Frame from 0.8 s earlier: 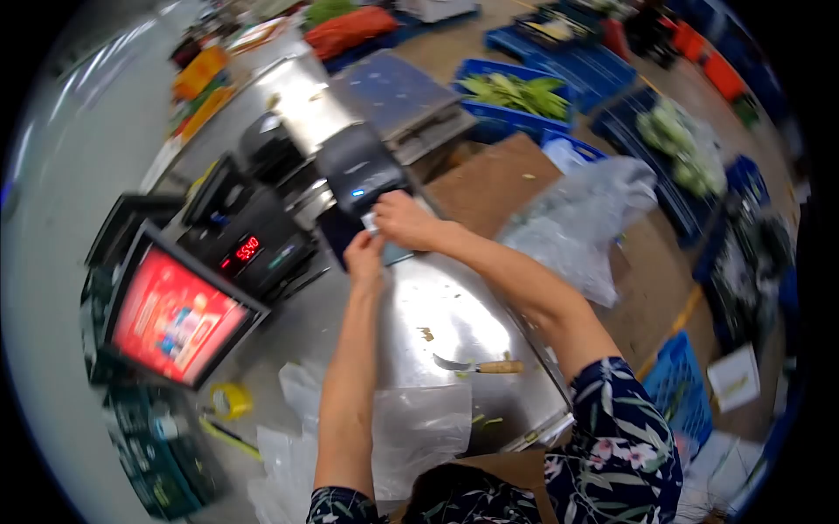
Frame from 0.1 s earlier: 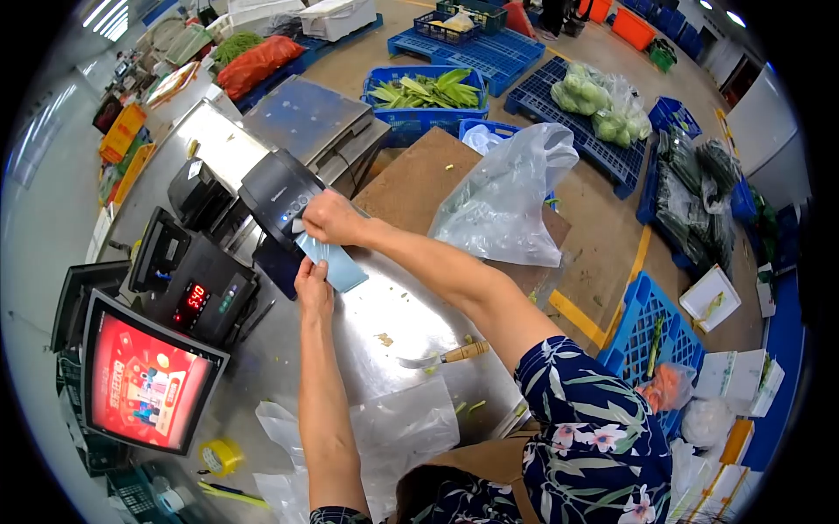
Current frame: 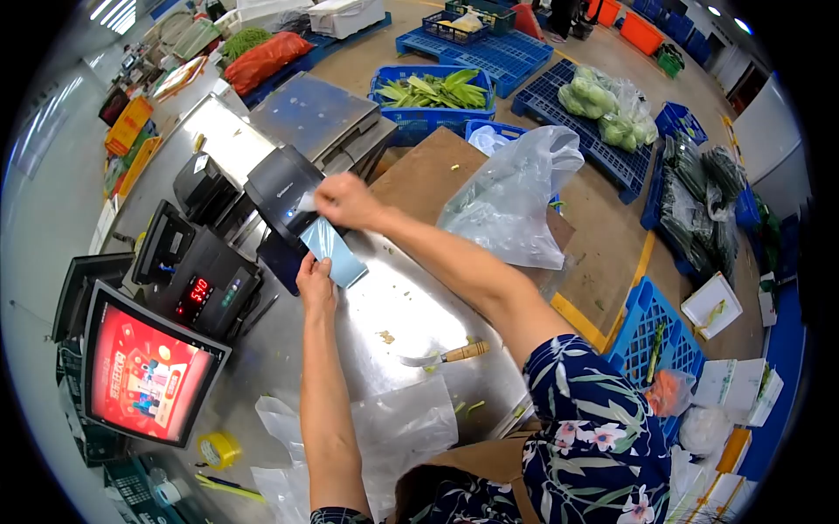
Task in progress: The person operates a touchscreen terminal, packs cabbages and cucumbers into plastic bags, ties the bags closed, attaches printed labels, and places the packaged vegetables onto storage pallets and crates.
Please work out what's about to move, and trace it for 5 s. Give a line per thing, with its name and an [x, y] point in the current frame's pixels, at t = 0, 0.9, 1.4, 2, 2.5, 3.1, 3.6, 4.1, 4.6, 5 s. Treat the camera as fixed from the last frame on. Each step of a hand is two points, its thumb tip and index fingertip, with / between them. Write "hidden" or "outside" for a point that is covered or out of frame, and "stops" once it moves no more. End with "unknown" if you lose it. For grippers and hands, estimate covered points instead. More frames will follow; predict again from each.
clear plastic bag of cucumbers: [511, 200] [533, 198] [528, 214] [536, 213] [547, 200] [566, 166] [583, 157] [589, 153] [594, 147] [564, 165]
small white printed label: [308, 202] [486, 135] [494, 191] [494, 191] [492, 194] hidden hidden hidden hidden hidden
left hand: [328, 261]/[321, 249] [562, 271]/[569, 264] [569, 291]/[578, 282] [585, 279]/[591, 274] [596, 264]/[601, 255] [563, 204]/[547, 205] [564, 180]/[558, 178] [549, 171]/[526, 160] [602, 150]/[583, 141] [527, 168]/[529, 169]
right hand: [320, 198]/[325, 199] [487, 135]/[485, 134] [518, 220]/[509, 207] [559, 189]/[564, 169] [510, 210]/[497, 194] [584, 152]/[583, 154] [578, 134]/[593, 101] [620, 115]/[616, 119] [594, 146]/[568, 147] [562, 165]/[564, 178]

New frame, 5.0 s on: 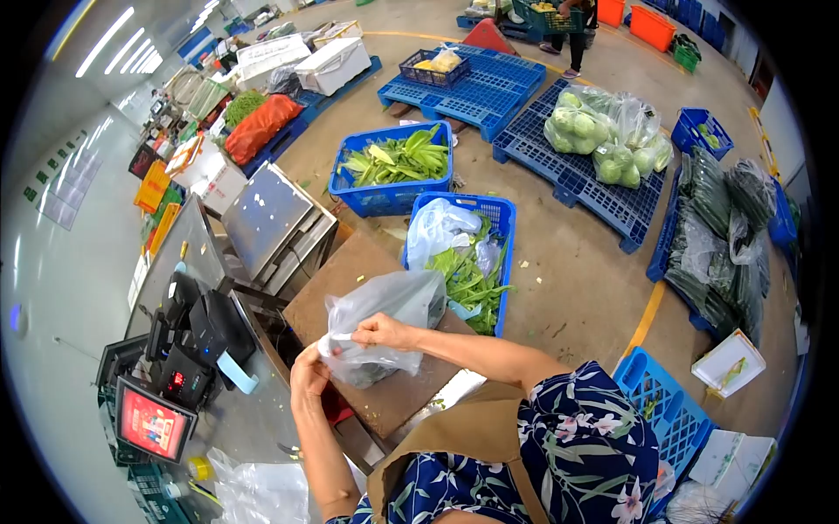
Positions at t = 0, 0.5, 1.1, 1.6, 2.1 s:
clear plastic bag of cucumbers: [383, 322] [385, 329] [382, 332] [376, 327] [399, 332]
left hand: [318, 343]/[328, 339] [321, 362]/[321, 360] [322, 336]/[324, 334] [325, 315]/[325, 313] [337, 363]/[332, 355]
right hand: [353, 338]/[363, 348] [401, 299]/[393, 314] [334, 333]/[336, 333] [379, 373]/[389, 361] [377, 358]/[373, 356]

